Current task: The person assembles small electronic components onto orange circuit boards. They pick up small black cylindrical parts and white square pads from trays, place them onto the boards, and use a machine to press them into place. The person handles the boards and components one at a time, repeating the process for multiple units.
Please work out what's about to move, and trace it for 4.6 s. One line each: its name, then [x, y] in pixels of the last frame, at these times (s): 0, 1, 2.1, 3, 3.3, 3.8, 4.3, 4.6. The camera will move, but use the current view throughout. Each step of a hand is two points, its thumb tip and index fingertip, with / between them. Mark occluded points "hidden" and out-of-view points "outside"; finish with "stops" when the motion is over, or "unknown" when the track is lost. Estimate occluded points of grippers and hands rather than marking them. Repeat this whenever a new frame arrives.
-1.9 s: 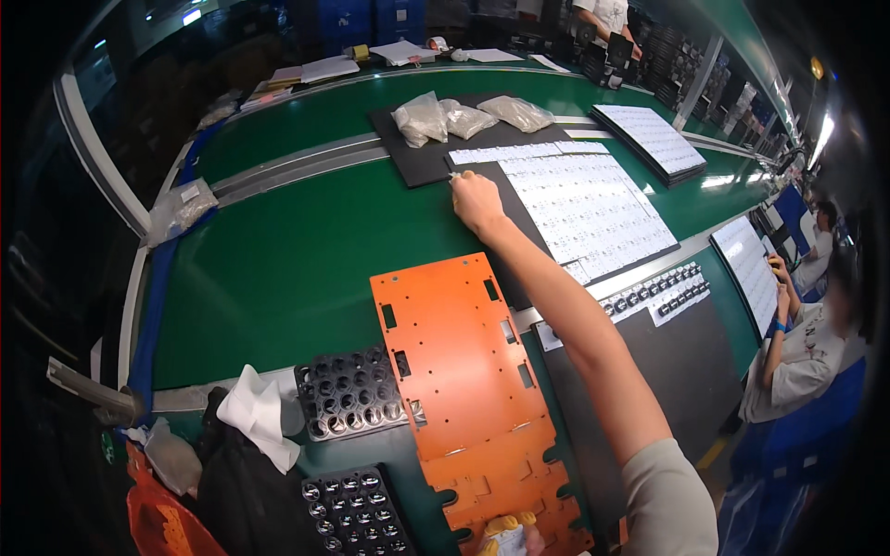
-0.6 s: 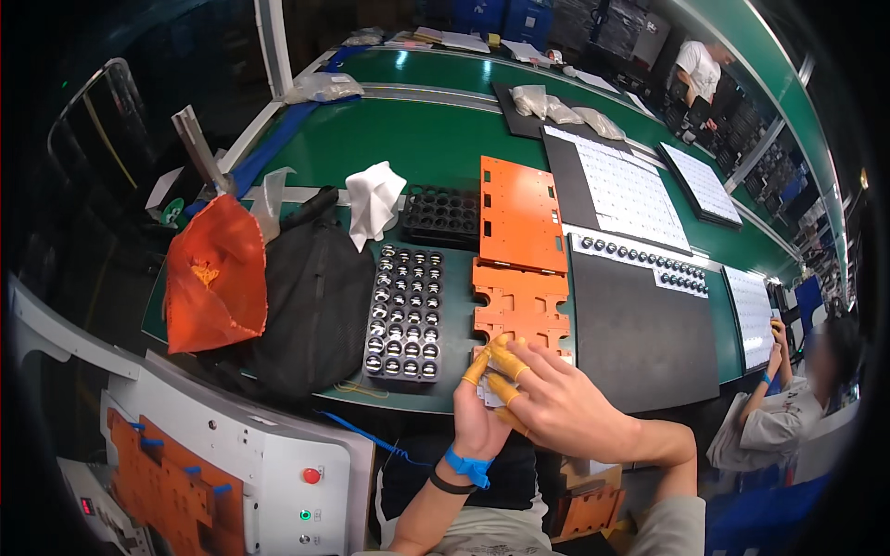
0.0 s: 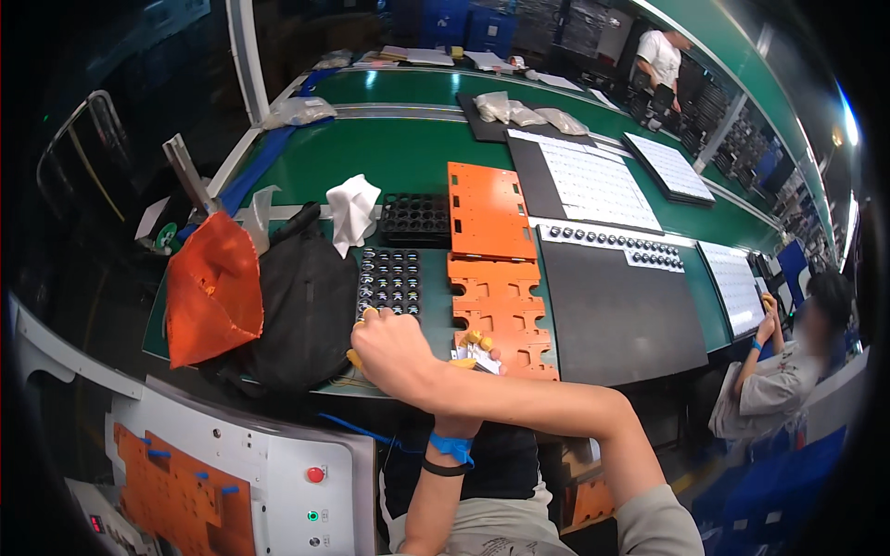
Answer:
stack of small white boards: [477, 361] [469, 373] [475, 379] [466, 383] [479, 393] [506, 390] [494, 376] [492, 371]
small white square board: [478, 356] [471, 348] [475, 350] [474, 352] [496, 364] [522, 360] [537, 289] [530, 293]
small black round lens: hidden [509, 339] [488, 347] [492, 349] [509, 360] [532, 352] hidden hidden
left hand: [445, 361]/[476, 341] [448, 334]/[485, 319] [462, 343]/[482, 330] [451, 337]/[483, 335] [466, 346]/[501, 351] [492, 349]/[527, 354] [493, 350]/[515, 339] [488, 345]/[512, 333]
right hand: [371, 357]/[373, 343] [513, 352]/[515, 333] [495, 362]/[496, 335] [511, 366]/[499, 336] [524, 374]/[512, 347] [530, 354]/[535, 333] [544, 286]/[549, 300] [531, 288]/[551, 310]

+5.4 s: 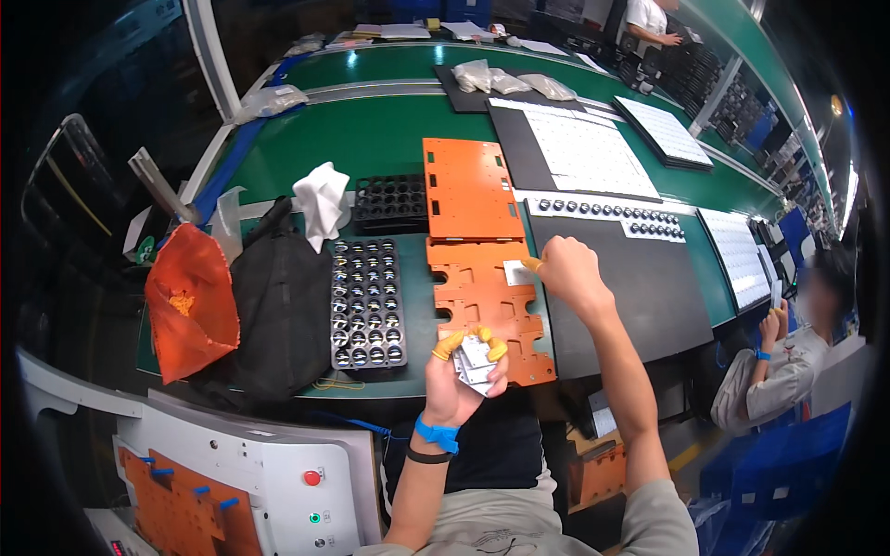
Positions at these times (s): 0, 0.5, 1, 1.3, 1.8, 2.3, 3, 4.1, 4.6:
stack of small white boards: [474, 364] [471, 344] [474, 350] [458, 349] [473, 359] [483, 365] [476, 386] [497, 377] [495, 382]
small white square board: hidden [471, 334] [472, 333] [461, 332] [480, 340] [488, 344] [489, 357] [551, 294] [523, 309]
small black round lens: hidden hidden [357, 363] [476, 332] [508, 332] [504, 340] [501, 351] hidden hidden
left hand: [457, 330]/[486, 340] [448, 324]/[483, 308] [443, 323]/[477, 308] [444, 320]/[476, 312] [464, 330]/[492, 315] [480, 335]/[499, 317] [459, 343]/[499, 329] [493, 344]/[528, 341] [488, 345]/[518, 359]
right hand: [521, 266]/[551, 273] [350, 352]/[358, 344] [347, 367]/[368, 348] [469, 350]/[484, 324] [512, 346]/[510, 313] [507, 353]/[514, 328] [508, 379]/[509, 337] [556, 301]/[561, 297] [531, 307]/[548, 328]

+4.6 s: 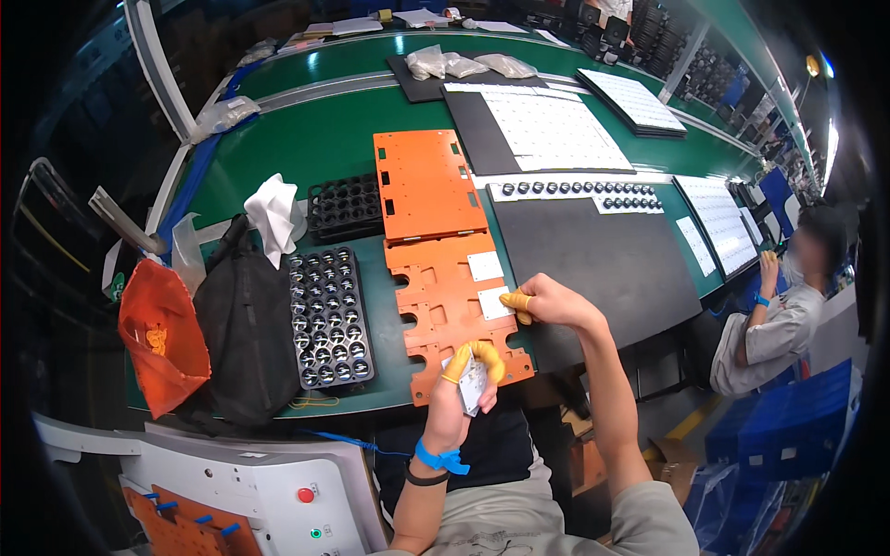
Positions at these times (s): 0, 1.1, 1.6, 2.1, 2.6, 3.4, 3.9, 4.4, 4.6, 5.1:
stack of small white boards: [470, 385] [377, 433] [396, 430] [451, 405] [455, 398] [441, 407] [429, 411] [472, 434] [472, 418] [431, 408]
small white square board: hidden hidden [393, 418] [456, 376] [473, 383] [452, 385] [448, 389] [504, 417] [523, 401] [515, 339]
small black round lens: hidden [311, 336] [366, 334] [487, 372] [490, 377] [467, 378] [459, 383] [514, 414] [532, 393] hidden
left hand: [458, 348]/[492, 358] [385, 442]/[387, 402] [387, 436]/[408, 386] [430, 374]/[466, 351] [453, 385]/[475, 358] [436, 391]/[447, 356] [428, 396]/[434, 363] [466, 418]/[504, 390] [472, 401]/[500, 372] [432, 393]/[462, 367]
right hand: [504, 299]/[525, 319] [308, 342]/[330, 331] [364, 349]/[388, 333] [495, 386]/[497, 353] [500, 393]/[496, 360] [484, 391]/[476, 370] [466, 416]/[457, 368] [494, 416]/[504, 398] [517, 387]/[527, 374] [518, 332]/[529, 345]

